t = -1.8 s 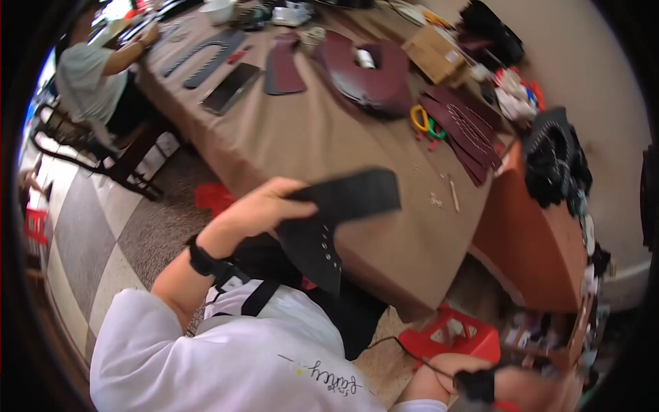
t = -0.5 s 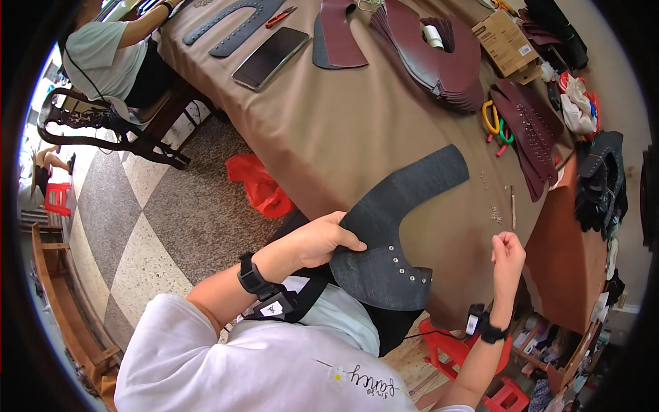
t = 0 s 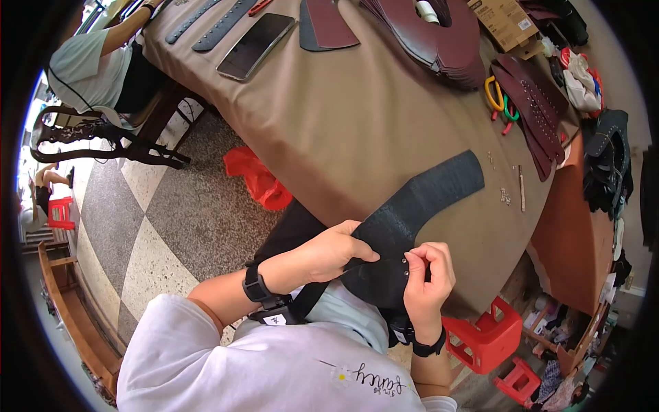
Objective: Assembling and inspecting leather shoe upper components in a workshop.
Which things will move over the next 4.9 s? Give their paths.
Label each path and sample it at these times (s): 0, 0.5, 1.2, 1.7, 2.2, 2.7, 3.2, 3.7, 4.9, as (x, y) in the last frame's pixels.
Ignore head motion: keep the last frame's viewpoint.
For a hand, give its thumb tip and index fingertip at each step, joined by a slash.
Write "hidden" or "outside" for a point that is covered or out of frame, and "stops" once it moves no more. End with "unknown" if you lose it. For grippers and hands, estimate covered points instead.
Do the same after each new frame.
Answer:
black U-shaped studded leather shoe upper: (385, 245) (391, 250) (388, 259) (386, 248) (358, 243) (387, 235) (386, 232) stops
left hand: (377, 257)/(394, 244) (377, 261)/(393, 254) (379, 270)/(397, 265) (387, 266)/(393, 257) (370, 238)/(374, 231) (385, 240)/(395, 231) (382, 238)/(391, 227) stops
right hand: (409, 253)/(416, 255) (402, 262)/(411, 264) (398, 266)/(412, 270) (395, 262)/(406, 267) (441, 317)/(451, 298) (503, 205)/(505, 202) (502, 204)/(505, 202) (502, 205)/(503, 204) (523, 227)/(518, 230)

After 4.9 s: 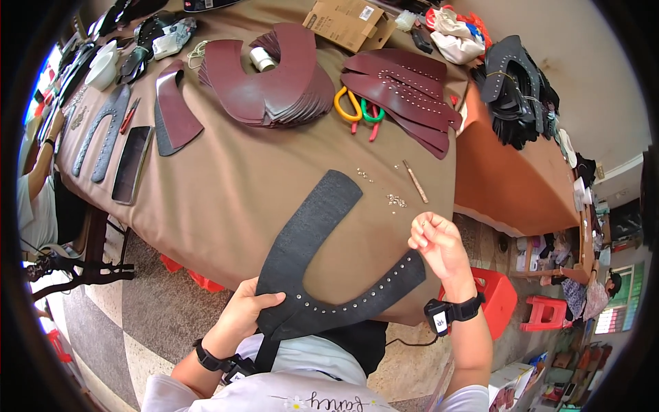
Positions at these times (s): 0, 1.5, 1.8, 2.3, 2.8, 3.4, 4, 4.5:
black U-shaped studded leather shoe upper: (285, 288) (288, 294) (289, 292) (287, 291) (291, 298) (300, 306) (304, 304) (312, 305)
small silver rivet: hidden hidden hidden hidden (402, 221) (316, 318) (313, 313) hidden
left hand: (284, 296)/(291, 281) (283, 301)/(292, 287) (283, 299)/(292, 287) (287, 297)/(297, 279) (292, 306)/(302, 289) (303, 316)/(311, 303) (306, 317)/(314, 306) (311, 320)/(316, 310)
right hand: (426, 223)/(423, 228) (404, 215)/(405, 214) (418, 176)/(417, 175) (399, 215)/(402, 212) (406, 226)/(409, 227) (318, 313)/(320, 312) (316, 311)/(320, 310) (319, 311)/(328, 311)

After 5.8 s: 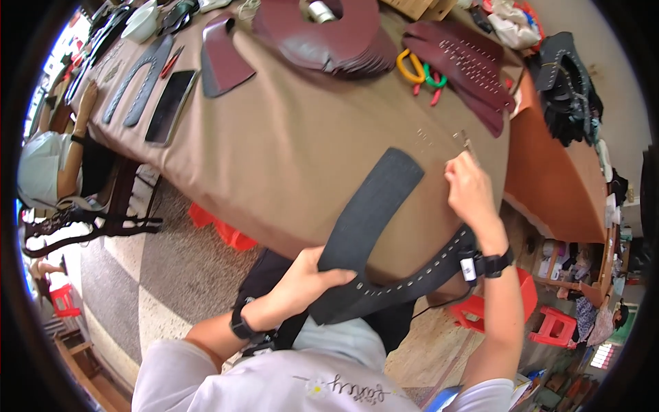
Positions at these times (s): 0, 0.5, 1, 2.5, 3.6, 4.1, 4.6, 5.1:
small silver rivet: hidden (371, 278) (356, 270) (355, 272) (354, 273) (357, 278) hidden hidden
right hand: (450, 174)/(452, 174) (379, 278)/(378, 277) (361, 270)/(364, 269) (359, 271)/(364, 266) (363, 268)/(364, 267) (362, 265)/(371, 271) (359, 266)/(370, 275) unknown

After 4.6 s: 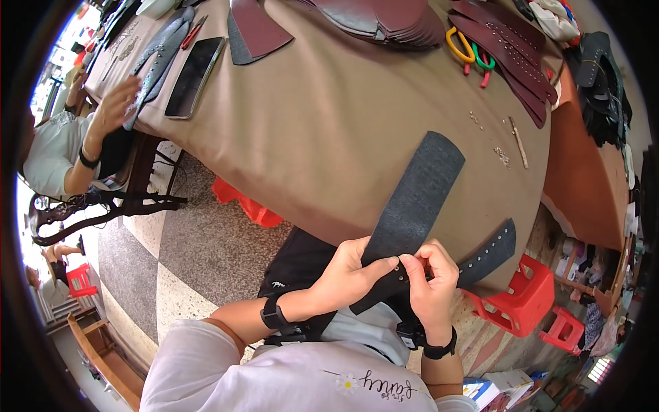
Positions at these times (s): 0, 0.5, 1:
black U-shaped studded leather shoe upper: (391, 246) (391, 244) (401, 228)
left hand: (395, 261)/(404, 253) (391, 257)/(400, 241) (391, 254)/(386, 246)

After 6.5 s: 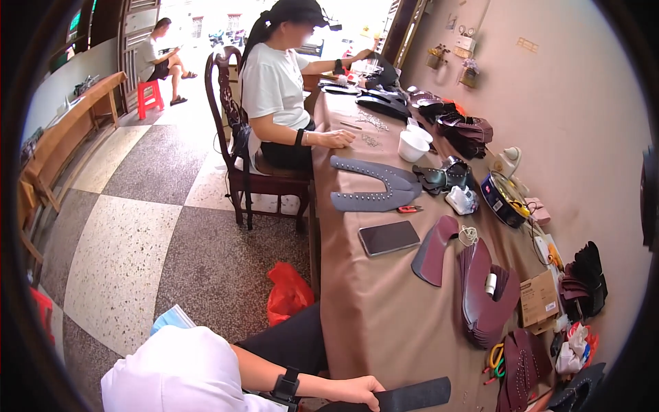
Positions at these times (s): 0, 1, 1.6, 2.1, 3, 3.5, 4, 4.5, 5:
black U-shaped studded leather shoe upper: (404, 399) (374, 394) (372, 399) (370, 407) (375, 411) outside (372, 407) stops
left hand: (381, 409)/(387, 407) (370, 401)/(376, 400) (372, 403)/(380, 405) (364, 411)/(377, 411) outside outside outside outside outside

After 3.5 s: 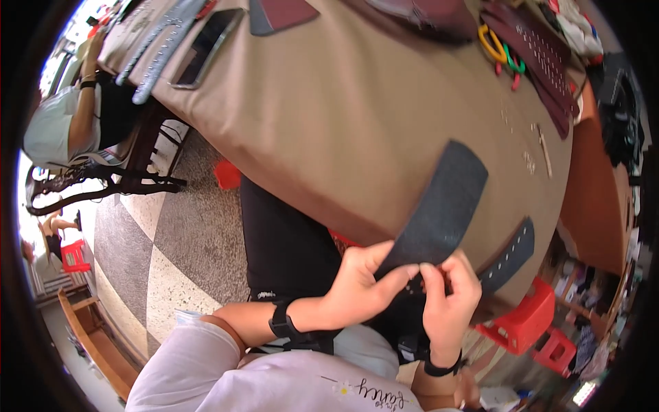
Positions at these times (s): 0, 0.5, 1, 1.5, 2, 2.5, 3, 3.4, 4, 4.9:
black U-shaped studded leather shoe upper: (414, 254) (403, 249) (405, 244) (408, 245) (410, 253) (417, 266) (416, 267) (420, 270) (415, 266) (412, 253)
small silver rivet: hidden hidden hidden (531, 167) (501, 207) (443, 268) (439, 268) hidden hidden hidden
left hand: (412, 270)/(420, 260) (409, 261)/(415, 255) (413, 258)/(420, 251) (418, 257)/(427, 244) (422, 261)/(433, 250) (427, 278)/(436, 275) (422, 279)/(433, 274) (423, 284)/(434, 280) (417, 277)/(426, 275) (422, 263)/(428, 262)
right hand: (425, 265)/(436, 276) (423, 269)/(432, 273) (533, 178)/(533, 177) (532, 168)/(534, 174) (474, 256)/(472, 258) (444, 267)/(444, 267) (442, 267)/(439, 269) (441, 269)/(443, 271) (424, 282)/(430, 272) (529, 174)/(530, 172)

